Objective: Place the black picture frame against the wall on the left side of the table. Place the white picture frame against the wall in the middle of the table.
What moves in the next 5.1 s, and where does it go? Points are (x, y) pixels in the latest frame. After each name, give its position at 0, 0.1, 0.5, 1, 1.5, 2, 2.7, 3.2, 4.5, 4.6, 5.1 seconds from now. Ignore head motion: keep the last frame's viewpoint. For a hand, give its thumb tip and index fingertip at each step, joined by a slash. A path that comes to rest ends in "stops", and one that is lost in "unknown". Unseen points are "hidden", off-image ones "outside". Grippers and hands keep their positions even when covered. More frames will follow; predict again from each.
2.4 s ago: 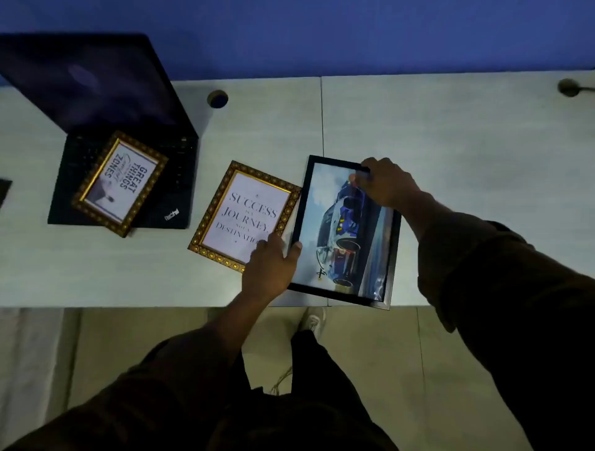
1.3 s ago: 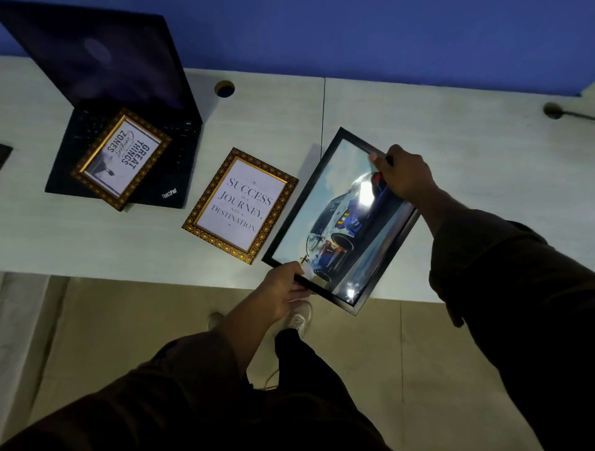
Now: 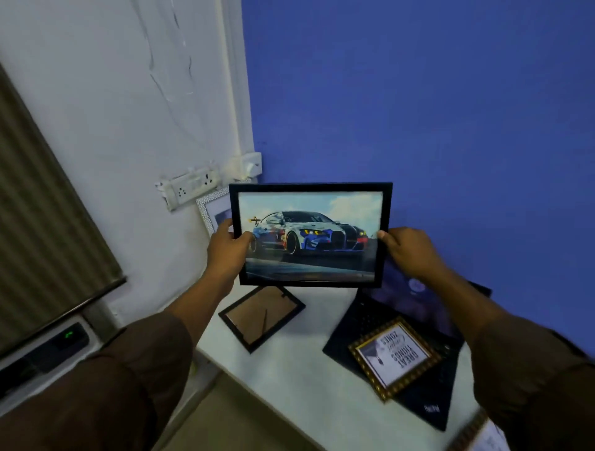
black picture frame with race car photo: (310, 234) (304, 227) (296, 214) (318, 232) (332, 249) (335, 250) (307, 233) stops
white patterned 'Small Steps' picture frame: (217, 210) (217, 210) (217, 210) (217, 210) (217, 210) (217, 210) (217, 210) (217, 210) (281, 203) (291, 210) (342, 236)
left hand: (249, 234)/(245, 218) (246, 223)/(240, 208) (255, 205)/(247, 192) (283, 214)/(282, 209) (301, 222)/(301, 222) (302, 227)/(301, 219) (259, 248)/(248, 247) (215, 250)/(210, 250) (257, 194)/(259, 194) (274, 190)/(275, 192) (351, 198)/(349, 195)
right hand: (381, 231)/(395, 254) (368, 224)/(379, 242) (348, 206)/(355, 202) (347, 223)/(357, 223) (350, 239)/(360, 246) (350, 242)/(364, 250) (292, 242)/(309, 243) (256, 219)/(263, 213) (344, 203)/(347, 199) (361, 190)/(365, 183) (378, 196)/(386, 189)

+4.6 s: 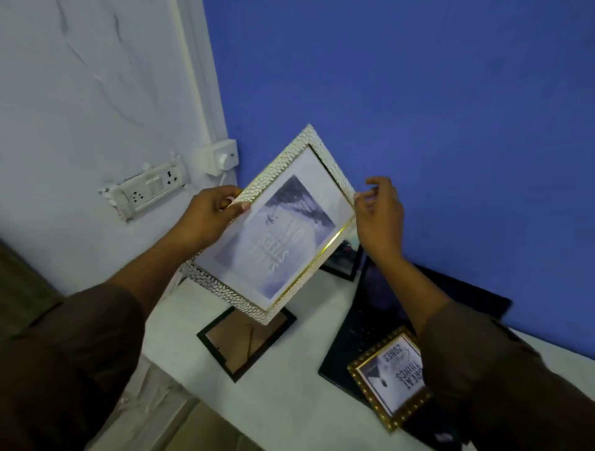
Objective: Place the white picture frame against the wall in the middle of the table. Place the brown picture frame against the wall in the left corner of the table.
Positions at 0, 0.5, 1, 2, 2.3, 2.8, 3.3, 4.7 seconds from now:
white patterned 'Small Steps' picture frame: (271, 226) (342, 275) (432, 316) outside outside outside outside outside
brown-gold 'Success is a Journey' picture frame: hidden outside outside outside outside outside outside (465, 426)
left hand: (248, 201)/(249, 202) (354, 221)/(350, 213) (395, 255)/(394, 235) (588, 308)/outside (553, 309)/(558, 299) (535, 322)/(531, 306) (530, 351)/(515, 332) (447, 410)/(456, 404)
right hand: (362, 195)/(366, 185) (393, 216)/(400, 202) (507, 253)/(523, 253) outside outside outside outside (547, 427)/(528, 436)

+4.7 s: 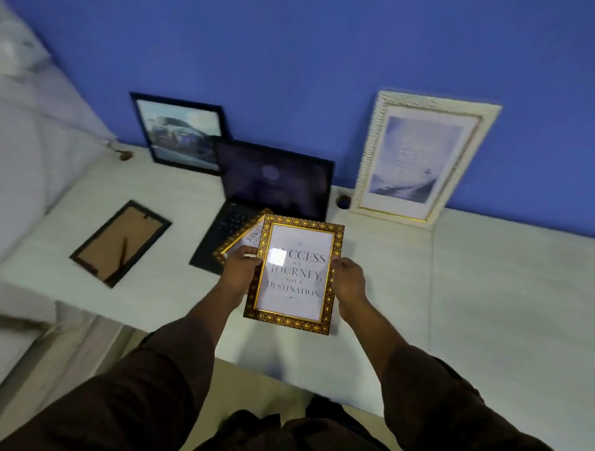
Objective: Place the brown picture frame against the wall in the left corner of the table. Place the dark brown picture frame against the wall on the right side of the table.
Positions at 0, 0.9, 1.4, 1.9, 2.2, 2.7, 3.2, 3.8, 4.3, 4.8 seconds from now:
brown-gold 'Success is a Journey' picture frame: (295, 273) (2, 251) outside (21, 176) (37, 178) (42, 172) (40, 169) stops
left hand: (258, 264)/(265, 258) outside outside outside outside (8, 189)/(8, 189) (14, 191)/(10, 189) (56, 225)/(56, 227) (80, 242)/(78, 246) (77, 239)/(72, 244)
right hand: (335, 257)/(325, 267) (5, 213)/(14, 233) outside/(6, 173) (20, 138)/(43, 155) (51, 149)/(61, 159) (52, 148)/(59, 152) (56, 148)/(62, 151) (115, 188)/(126, 183) (141, 239)/(152, 240) (127, 243)/(141, 243)

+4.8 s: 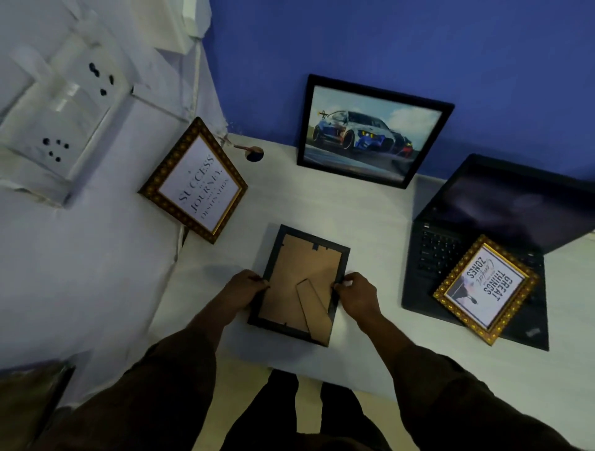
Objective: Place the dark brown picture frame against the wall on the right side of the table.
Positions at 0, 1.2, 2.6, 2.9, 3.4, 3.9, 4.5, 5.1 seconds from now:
dark brown 'Stay Focused' picture frame: (299, 285) (380, 265) outside outside outside outside outside outside
left hand: (270, 281)/(264, 287) (368, 292)/(370, 289) outside outside outside outside outside (577, 349)/(544, 344)
right hand: (336, 285)/(342, 281) (414, 265)/(408, 268) outside outside outside outside outside outside

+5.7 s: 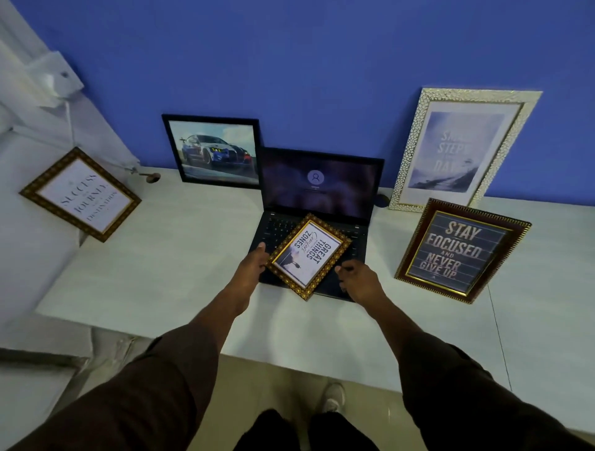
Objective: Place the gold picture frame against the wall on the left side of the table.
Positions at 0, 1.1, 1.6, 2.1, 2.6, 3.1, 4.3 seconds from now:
gold 'Great Things' picture frame: (309, 256) (304, 246) (284, 242) (206, 234) (158, 220) (144, 213) (168, 224)
left hand: (265, 247)/(268, 252) (277, 220)/(281, 240) (252, 208)/(258, 221) (154, 233)/(171, 236) (91, 215)/(144, 219) (102, 215)/(130, 212) (138, 234)/(147, 228)
right hand: (336, 267)/(339, 271) (327, 229)/(327, 233) (289, 206)/(281, 208) (237, 197)/(236, 211) (180, 177)/(180, 196) (158, 169)/(162, 186) (183, 184)/(186, 192)

